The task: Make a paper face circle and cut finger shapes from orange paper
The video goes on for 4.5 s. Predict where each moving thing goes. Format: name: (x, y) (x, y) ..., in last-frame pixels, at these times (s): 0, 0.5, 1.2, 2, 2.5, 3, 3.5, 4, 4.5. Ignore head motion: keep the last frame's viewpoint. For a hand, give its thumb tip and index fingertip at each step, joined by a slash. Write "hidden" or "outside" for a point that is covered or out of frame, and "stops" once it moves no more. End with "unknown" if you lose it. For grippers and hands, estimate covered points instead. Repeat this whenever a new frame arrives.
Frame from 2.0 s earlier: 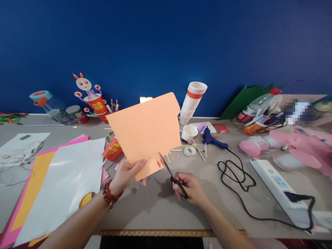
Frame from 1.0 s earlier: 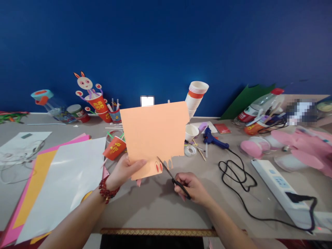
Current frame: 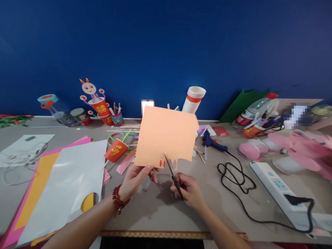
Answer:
orange paper sheet: (167, 136) (157, 141) (165, 153) (176, 150) (185, 155) (176, 159) (175, 159) (176, 159) (181, 159)
black-handled scissors: (174, 178) (171, 181) (178, 192) (171, 179) (170, 182) stops
left hand: (150, 165)/(156, 168) (148, 159)/(153, 165) (148, 165)/(147, 178) (149, 165)/(154, 158) (153, 164)/(154, 175) (151, 160)/(153, 168) (151, 160)/(150, 168) (151, 160)/(149, 169) (150, 161)/(148, 170)
right hand: (169, 186)/(179, 187) (175, 189)/(170, 194) (178, 201)/(183, 208) (173, 191)/(173, 191) (173, 195)/(172, 193) (168, 193)/(169, 195) (166, 191)/(169, 194) (167, 190)/(170, 194) (169, 194)/(175, 194)

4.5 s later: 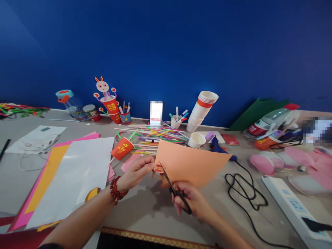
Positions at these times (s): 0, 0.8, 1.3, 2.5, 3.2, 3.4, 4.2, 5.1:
orange paper sheet: (189, 164) (191, 168) (192, 163) (176, 171) (175, 173) stops
left hand: (157, 162)/(154, 172) (157, 163)/(151, 172) (165, 176)/(166, 162) (156, 160)/(158, 160) (155, 159)/(156, 165) (155, 159)/(155, 166) stops
right hand: (174, 199)/(180, 200) (175, 199)/(178, 203) (180, 193)/(175, 200) (169, 191)/(173, 196) (170, 192)/(171, 198) (170, 192)/(171, 197) (170, 193)/(174, 196) (170, 194)/(175, 198)

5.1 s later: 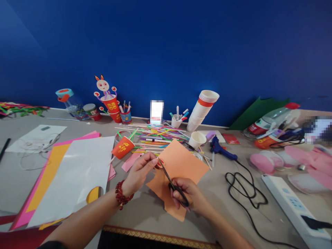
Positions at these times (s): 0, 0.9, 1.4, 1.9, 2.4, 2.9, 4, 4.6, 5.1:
orange paper sheet: (177, 173) (176, 176) (176, 177) (170, 182) (171, 183) (172, 185) (172, 185) (171, 186) (172, 182)
black-handled scissors: (172, 184) (173, 184) (173, 183) (171, 183) (173, 183) (173, 183) (172, 183) (174, 182) (172, 175)
left hand: (159, 158)/(157, 166) (159, 159)/(158, 166) (159, 159)/(158, 167) (159, 161)/(159, 166) (160, 162)/(159, 168) (160, 163)/(159, 168) (160, 163)/(159, 169) (161, 163)/(160, 169) (164, 171)/(163, 163)
right hand: (172, 192)/(176, 197) (173, 193)/(178, 196) (172, 192)/(180, 195) (171, 194)/(176, 197) (173, 192)/(177, 196) (174, 193)/(178, 196) (172, 193)/(179, 197) (172, 190)/(177, 193) (172, 184)/(174, 187)

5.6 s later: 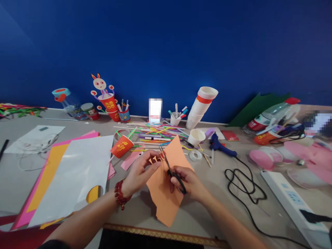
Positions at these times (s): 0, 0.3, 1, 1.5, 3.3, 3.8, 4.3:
orange paper sheet: (169, 180) (167, 181) (170, 177) (168, 178) (167, 153) (152, 144) (154, 147)
black-handled scissors: (171, 171) (168, 175) (166, 179) (163, 187) hidden (179, 189) (171, 187)
left hand: (160, 161)/(161, 158) (158, 156)/(158, 159) (155, 157)/(154, 161) (151, 160)/(151, 162) (146, 178)/(151, 166) (149, 159)/(151, 156) (152, 160)/(152, 151)
right hand: (169, 178)/(173, 183) (165, 182)/(169, 185) (168, 182)/(162, 192) (162, 197)/(164, 198) unknown

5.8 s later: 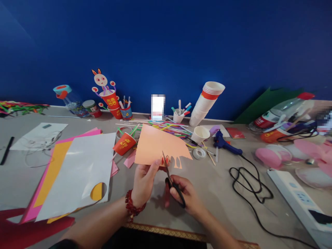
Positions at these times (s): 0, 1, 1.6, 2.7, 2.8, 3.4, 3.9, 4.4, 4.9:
orange paper sheet: (160, 146) (160, 144) (160, 144) (161, 144) (161, 142) (161, 141) (160, 141) (162, 140) (162, 139)
left hand: (159, 159)/(163, 156) (160, 162)/(165, 160) (159, 161)/(164, 161) (160, 162)/(166, 167) (161, 162)/(166, 166) (162, 163)/(166, 162) (161, 164)/(167, 159) (161, 162)/(166, 156) (162, 162)/(166, 156)

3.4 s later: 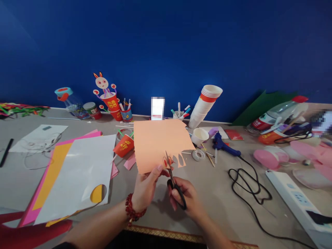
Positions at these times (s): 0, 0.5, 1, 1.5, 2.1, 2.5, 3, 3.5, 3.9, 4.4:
orange paper sheet: (161, 143) (160, 143) (162, 142) (162, 141) (161, 150) (165, 153) (166, 154) (167, 157) (164, 156) (165, 160)
black-handled scissors: (173, 180) (173, 180) (172, 179) (172, 179) (183, 200) (206, 176) (194, 170) (195, 174) (193, 174) (193, 189)
small orange and red paper cutout: hidden hidden hidden hidden hidden hidden (178, 171) (178, 175) (176, 179) (177, 196)
left hand: (162, 164)/(166, 163) (162, 165)/(167, 161) (162, 164)/(166, 158) (162, 163)/(166, 158) (160, 162)/(163, 158) (164, 166)/(168, 163) (166, 169)/(168, 160) (166, 169)/(170, 165) (164, 171)/(169, 171) (175, 206)/(172, 208)
right hand: (173, 191)/(173, 194) (172, 191)/(173, 194) (170, 189)/(172, 193) (169, 189)/(170, 193) (179, 213)/(184, 209) (186, 180)/(191, 175) (177, 171)/(184, 166) (178, 173)/(183, 168) (178, 180)/(182, 175) (177, 198)/(183, 191)

